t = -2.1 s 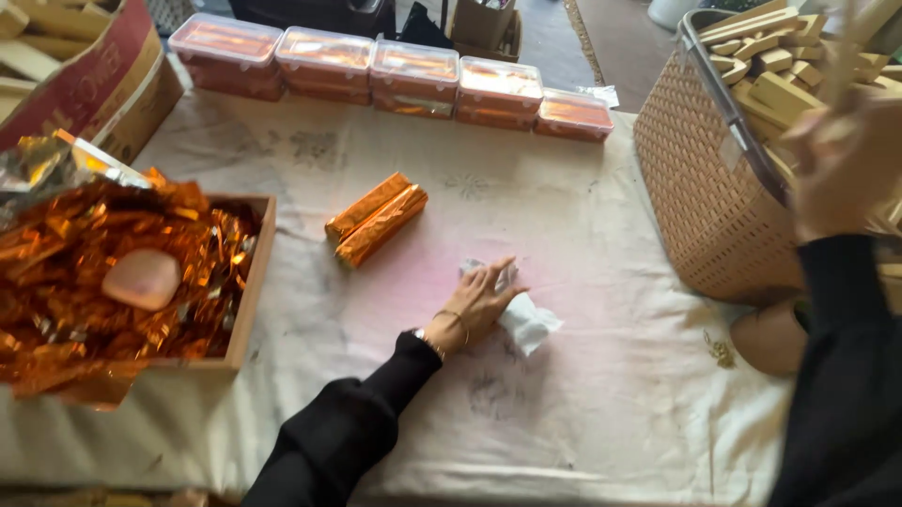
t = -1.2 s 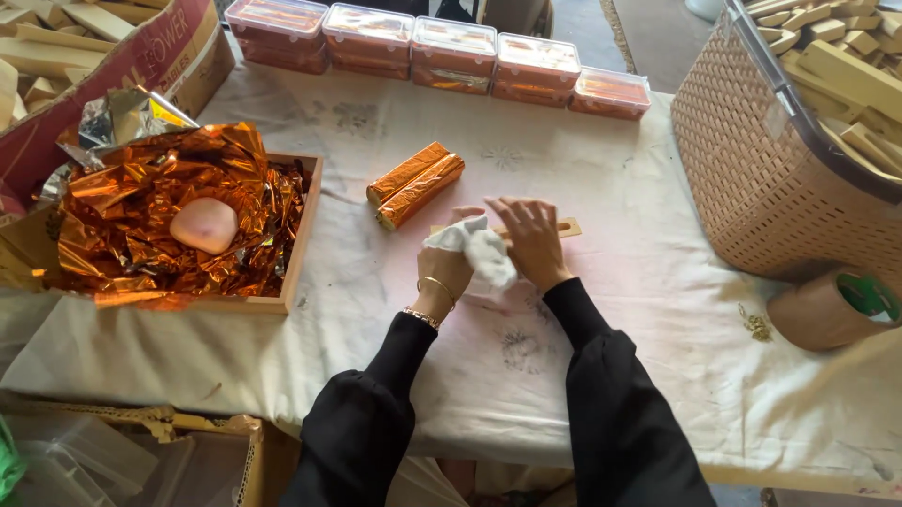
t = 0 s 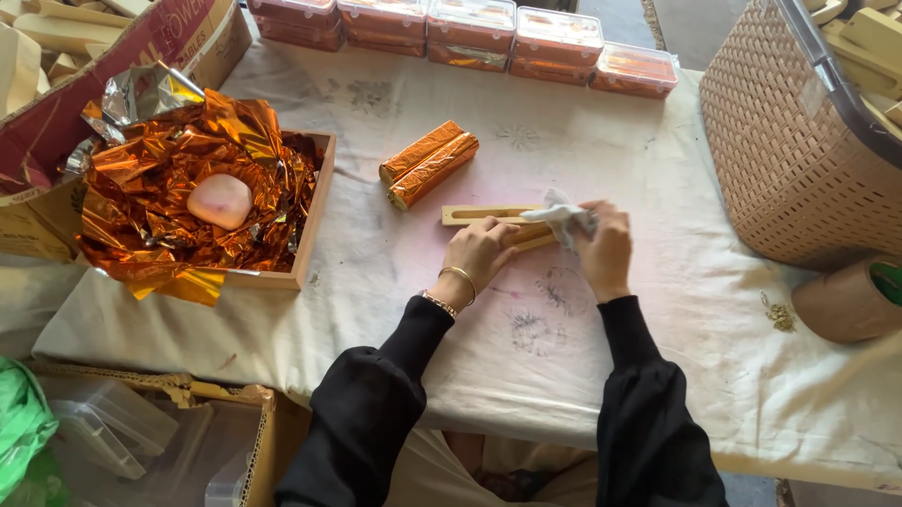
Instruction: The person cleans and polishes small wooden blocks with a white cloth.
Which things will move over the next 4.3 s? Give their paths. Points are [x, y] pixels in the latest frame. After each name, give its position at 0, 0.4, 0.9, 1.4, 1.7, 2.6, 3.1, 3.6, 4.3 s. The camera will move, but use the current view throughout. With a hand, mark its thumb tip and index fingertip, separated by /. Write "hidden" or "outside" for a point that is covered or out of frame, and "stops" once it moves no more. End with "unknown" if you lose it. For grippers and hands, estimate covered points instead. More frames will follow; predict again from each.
white cloth: [562, 217] [501, 220] [506, 221] [522, 215] [484, 231] [520, 216] [508, 225] [504, 226] [511, 220]
slotted wooden block: [527, 238] [522, 228] stops
left hand: [515, 249]/[513, 230] [494, 259]/[489, 238] [485, 249]/[478, 207] [486, 249]/[478, 206] [475, 250]/[477, 206] [483, 244]/[475, 204] [482, 246]/[474, 203] [481, 247]/[474, 203] [486, 253]/[478, 205]
right hand: [575, 215]/[587, 207] [514, 235]/[520, 223] [523, 229]/[519, 221] [534, 223]/[532, 217] [485, 247]/[492, 237] [528, 230]/[518, 216] [511, 234]/[501, 222] [504, 233]/[498, 225] [513, 229]/[510, 207]

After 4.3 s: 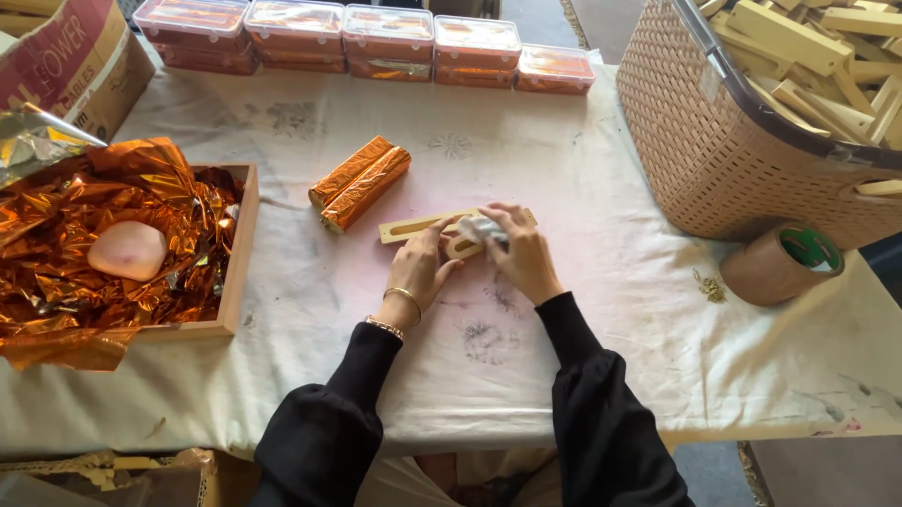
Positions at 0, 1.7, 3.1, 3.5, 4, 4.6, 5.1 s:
white cloth: [481, 230] [467, 234] [448, 249] [456, 243] [474, 234] [447, 240] [445, 241]
left hand: [458, 264]/[447, 216] [606, 283]/[594, 306] [447, 266]/[439, 244] [448, 263]/[441, 240] [452, 261]/[442, 237] [446, 258]/[441, 237] [446, 258]/[441, 234]
right hand: [483, 238]/[479, 216] [502, 233]/[481, 221] [475, 256]/[459, 242] [471, 253]/[463, 238] [488, 242]/[481, 232] [469, 250]/[456, 239] [469, 253]/[457, 241]

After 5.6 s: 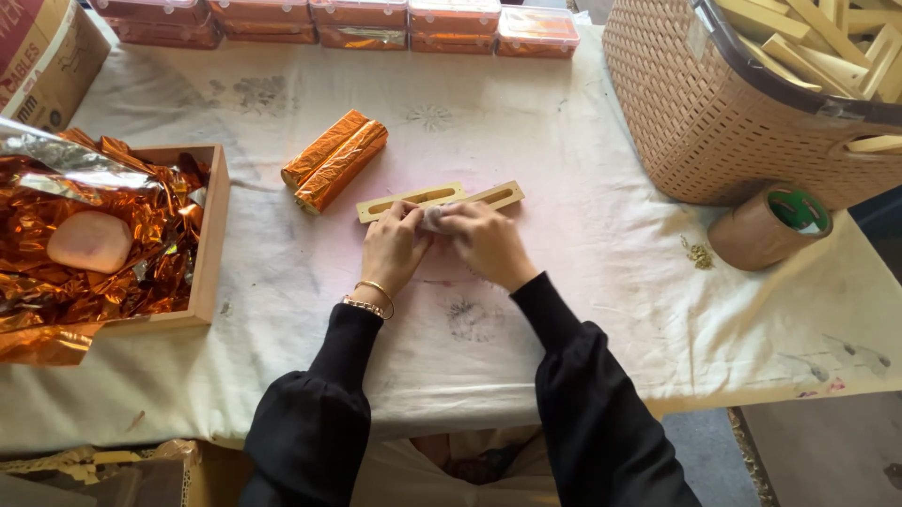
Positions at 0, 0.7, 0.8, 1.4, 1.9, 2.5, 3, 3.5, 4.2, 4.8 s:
white cloth: [433, 218] [452, 215] [483, 200] [490, 199] [485, 200] [487, 204] [481, 204] [479, 203] [429, 222] [428, 223]
right hand: [463, 227]/[449, 219] [466, 227]/[455, 218] [485, 213]/[478, 204] [499, 208]/[488, 193] [492, 209]/[482, 195] [496, 208]/[486, 193] [492, 210]/[483, 195] [486, 212]/[476, 198] [451, 233]/[432, 219] [452, 238]/[435, 221]

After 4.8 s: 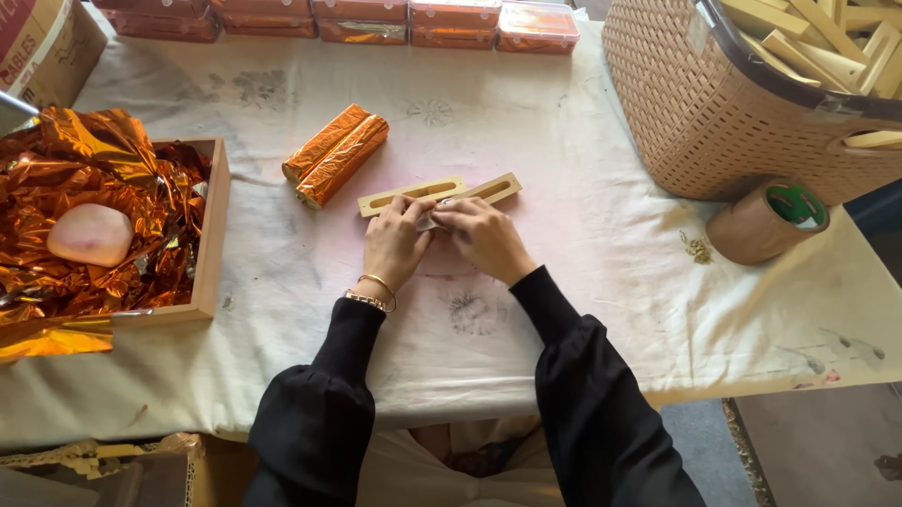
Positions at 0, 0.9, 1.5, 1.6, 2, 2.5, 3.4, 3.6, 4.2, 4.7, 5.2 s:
white cloth: [430, 217] [443, 215] [439, 218] [448, 210] [436, 217] [440, 218] [471, 205] [436, 220] [438, 222] [438, 208] [433, 214]
right hand: [455, 232]/[437, 214] [469, 222]/[452, 205] [457, 226]/[439, 206] [462, 220]/[445, 200] [462, 219]/[446, 208] [461, 221]/[447, 211] [485, 211]/[469, 193] [458, 229]/[439, 213] [458, 224]/[443, 216] [456, 212]/[447, 195] [459, 221]/[441, 208]

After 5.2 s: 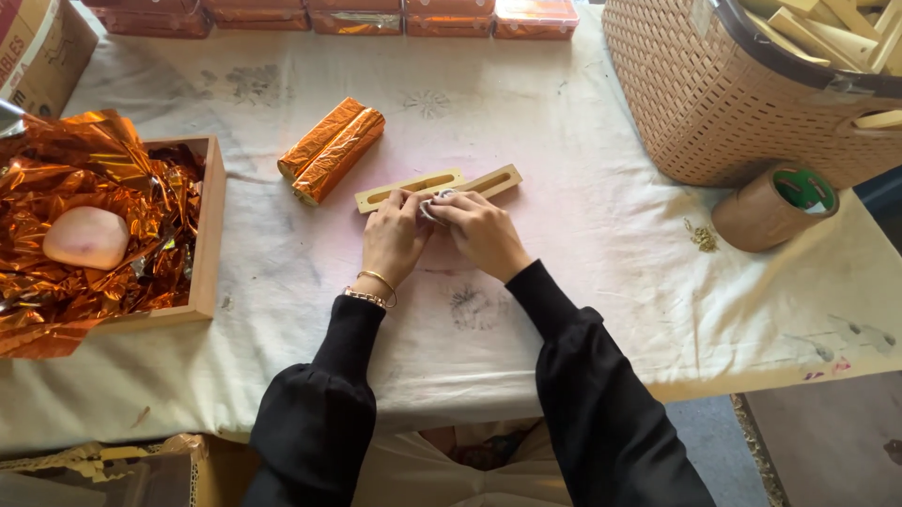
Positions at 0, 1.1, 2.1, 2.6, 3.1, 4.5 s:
white cloth: [431, 208] [436, 213] [444, 196] [439, 208] [432, 217] [488, 191]
left hand: [433, 226]/[425, 199] [433, 228]/[427, 199] [432, 226]/[422, 198] [424, 199]/[426, 205] [430, 222]/[428, 205] [435, 228]/[430, 209]
right hand: [458, 216]/[439, 203] [456, 215]/[440, 206] [462, 209]/[445, 193] [458, 209]/[445, 189] [455, 218]/[445, 205] [487, 203]/[481, 194]

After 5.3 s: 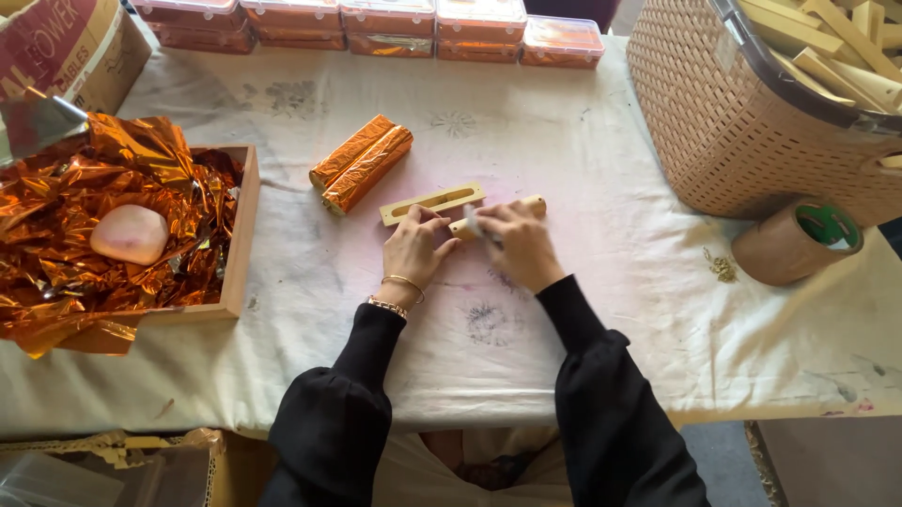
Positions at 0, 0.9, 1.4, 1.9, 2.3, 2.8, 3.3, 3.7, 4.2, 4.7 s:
white cloth: [478, 224] [508, 208] [504, 207] [496, 215] [456, 222] [490, 216] [497, 207] [504, 198] [541, 189] [516, 204]
slotted wooden block: [496, 217] [492, 217] [492, 217] [494, 219] [500, 215] [500, 217] [495, 216] [494, 203] [547, 192] [556, 193]
left hand: [456, 241]/[446, 221] [458, 243]/[446, 223] [458, 243]/[446, 224] [457, 242]/[448, 223] [457, 242]/[447, 223] [460, 243]/[449, 224] [459, 238]/[449, 218] [459, 217]/[450, 202] [406, 223]/[406, 203] [415, 194]/[409, 187]
right hand: [493, 229]/[481, 217] [515, 217]/[508, 206] [512, 222]/[502, 209] [501, 220]/[491, 211] [477, 231]/[465, 217] [500, 220]/[492, 208] [504, 217]/[504, 202] [501, 210]/[512, 186] [539, 199]/[550, 178] [513, 215]/[517, 200]

